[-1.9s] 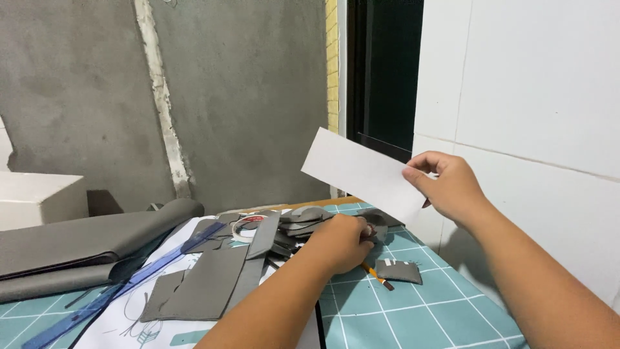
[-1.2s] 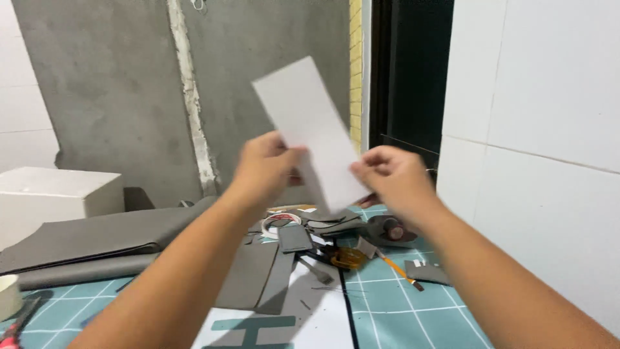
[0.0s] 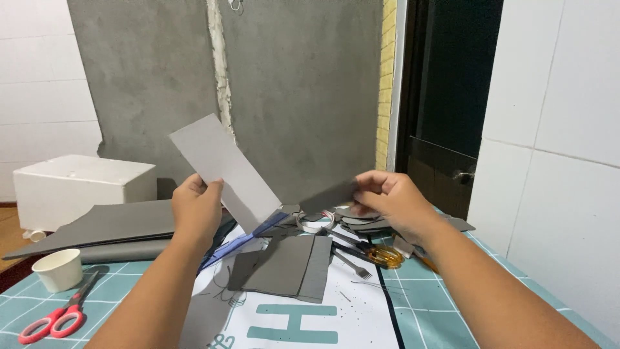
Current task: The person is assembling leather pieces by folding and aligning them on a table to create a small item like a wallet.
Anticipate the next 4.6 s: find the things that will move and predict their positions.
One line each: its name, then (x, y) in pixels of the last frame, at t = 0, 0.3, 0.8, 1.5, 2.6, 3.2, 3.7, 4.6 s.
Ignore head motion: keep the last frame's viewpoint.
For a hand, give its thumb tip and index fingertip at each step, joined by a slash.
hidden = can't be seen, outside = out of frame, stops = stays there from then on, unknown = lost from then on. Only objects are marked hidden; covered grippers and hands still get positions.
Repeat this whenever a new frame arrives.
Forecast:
white rectangular card template: (226, 174) (226, 174) (225, 176) (229, 179) (270, 268) stops
small gray leather card pocket: (330, 199) (340, 243) (338, 243) (336, 234) (331, 197) (323, 193) (327, 206) (328, 213)
left hand: (219, 181)/(212, 174) (221, 181)/(214, 174) (221, 180)/(214, 173) (224, 181)/(217, 174) (276, 199)/(263, 201) (320, 219)/(304, 179) (326, 215)/(319, 196) (315, 220)/(316, 211)
right hand: (353, 194)/(346, 185) (351, 201)/(350, 200) (347, 215)/(341, 205) (347, 219)/(342, 206) (366, 200)/(353, 195) (339, 201)/(322, 187) (332, 208)/(321, 203) (342, 212)/(337, 209)

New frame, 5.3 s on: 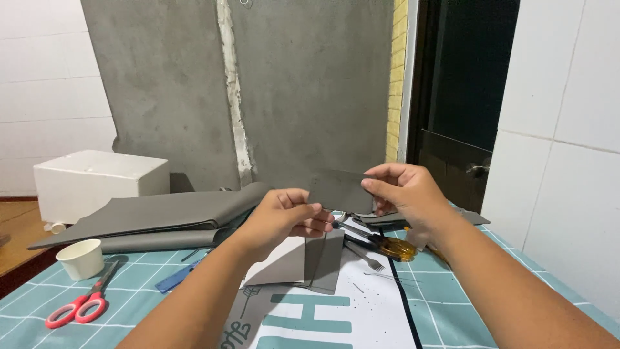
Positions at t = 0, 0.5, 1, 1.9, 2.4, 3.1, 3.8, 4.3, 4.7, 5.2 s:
small gray leather card pocket: (341, 191) (346, 196) (351, 194) (365, 185) (353, 188) (352, 183) (334, 202) stops
large folded gray leather wallet body: (317, 260) (317, 260) (317, 260) (308, 255) (309, 257) (298, 231) (320, 185) (324, 186) (322, 177) (327, 187)
left hand: (321, 207)/(328, 209) (315, 201)/(323, 206) (297, 194)/(301, 198) (317, 289)/(294, 229) (304, 298)/(296, 258) (295, 215)/(303, 220) (276, 170)/(294, 179) (322, 208)/(311, 182) (317, 202)/(304, 166) (315, 214)/(306, 172)
right hand: (365, 186)/(363, 179) (368, 183)/(368, 178) (374, 180)/(373, 176) (384, 172)/(383, 170) (377, 175)/(373, 169) (382, 170)/(376, 168) (359, 179)/(357, 179) (357, 175)/(359, 172) (358, 192)/(363, 177) (350, 204)/(374, 140)

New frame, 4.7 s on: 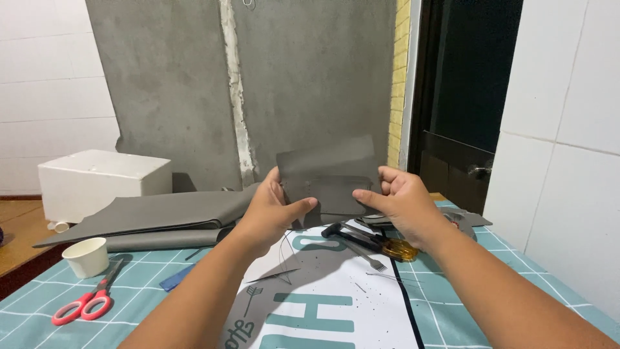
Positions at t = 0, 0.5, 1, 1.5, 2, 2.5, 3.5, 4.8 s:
small gray leather card pocket: (338, 196) (340, 199) (339, 204) (345, 198) (347, 197) (346, 198) (348, 193) (350, 201)
large folded gray leather wallet body: (326, 177) (332, 187) (336, 204) (341, 203) (344, 196) (343, 194) (343, 188) (346, 198)
left hand: (322, 202)/(309, 166) (320, 214)/(311, 173) (318, 213)/(315, 190) (322, 204)/(323, 191) (327, 206)/(328, 194) (319, 195)/(326, 191) (317, 189)/(321, 192) (322, 201)/(327, 201)
right hand: (363, 193)/(367, 177) (355, 205)/(379, 140) (357, 209)/(363, 179) (360, 201)/(360, 183) (363, 191)/(365, 181) (361, 192)/(365, 181) (376, 171)/(367, 177) (371, 183)/(369, 192)

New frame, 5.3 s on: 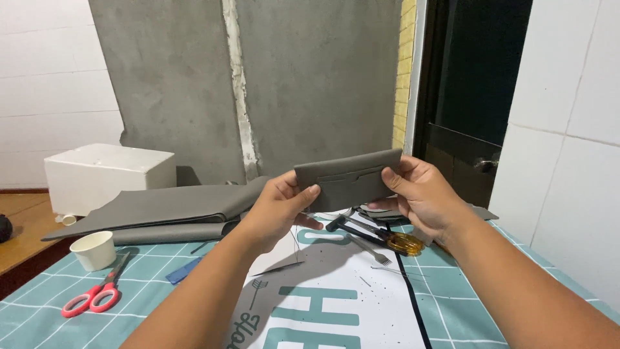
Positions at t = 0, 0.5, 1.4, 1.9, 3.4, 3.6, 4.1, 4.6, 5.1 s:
left hand: (321, 187)/(330, 183) (318, 188)/(327, 183) (315, 180)/(325, 178) (311, 185)/(321, 183) (305, 181)/(314, 182) (311, 182)/(321, 182) (311, 183)/(322, 179) (329, 207)/(329, 184) (315, 189)/(317, 172)
right hand: (382, 168)/(373, 164) (381, 170)/(373, 162) (382, 167)/(374, 166) (376, 173)/(370, 174) (372, 174)/(376, 189) (373, 174)/(376, 191) (373, 172)/(375, 188) (379, 169)/(374, 183) (375, 176)/(373, 192)

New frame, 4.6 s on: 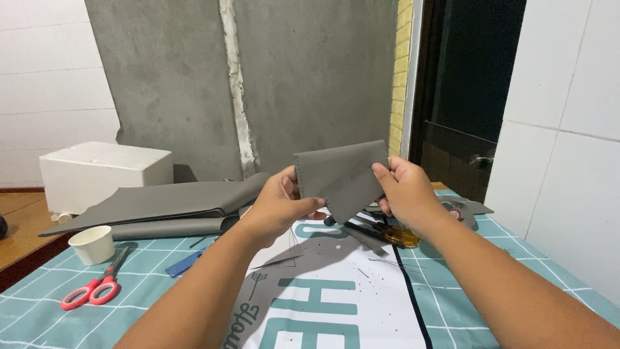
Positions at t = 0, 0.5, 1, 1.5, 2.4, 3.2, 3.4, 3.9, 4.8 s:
small gray leather card pocket: (351, 193) (343, 190) (341, 185) (338, 185) (339, 186) (342, 193) (341, 194) (341, 193) (351, 194)
left hand: (327, 202)/(327, 180) (313, 185)/(315, 168) (311, 181)/(317, 171) (311, 189)/(318, 178) (314, 192)/(315, 183) (317, 204)/(310, 182) (315, 205)/(305, 178) (309, 203)/(289, 169) (319, 194)/(313, 175)
right hand: (377, 165)/(372, 179) (373, 172)/(371, 187) (366, 184)/(371, 193) (367, 180)/(374, 193) (372, 183)/(376, 197) (380, 191)/(381, 201) (378, 192)/(379, 204) (379, 193)/(382, 204) (358, 185)/(363, 187)

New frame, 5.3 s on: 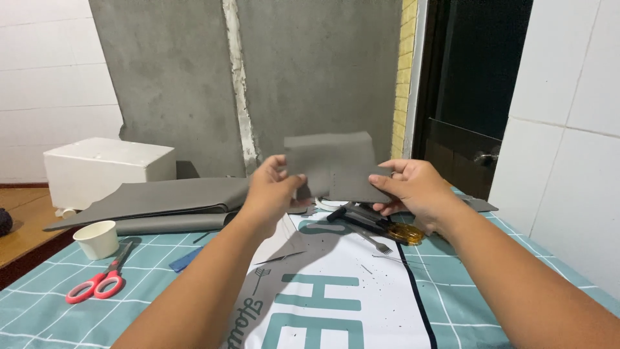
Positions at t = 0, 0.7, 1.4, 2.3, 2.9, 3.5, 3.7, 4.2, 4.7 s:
small gray leather card pocket: (360, 184) (423, 168) hidden hidden hidden hidden hidden hidden hidden
large folded gray leather wallet body: (325, 169) (300, 151) (346, 176) (337, 170) (326, 148) (317, 155) (316, 154) (313, 156) (321, 160)
left hand: (303, 179)/(296, 162) (282, 170)/(275, 156) (313, 185)/(315, 172) (308, 168)/(305, 151) (299, 162)/(291, 148) (283, 154)/(298, 158) (278, 150)/(298, 157) (265, 146)/(289, 154) (274, 143)/(304, 152)
right hand: (372, 179)/(374, 176) (434, 162)/(439, 153) (362, 189)/(362, 146) (391, 150)/(374, 145) (345, 197)/(350, 205) (366, 174)/(367, 180) (367, 175)/(365, 181) (379, 166)/(364, 175) (373, 169)/(365, 179)

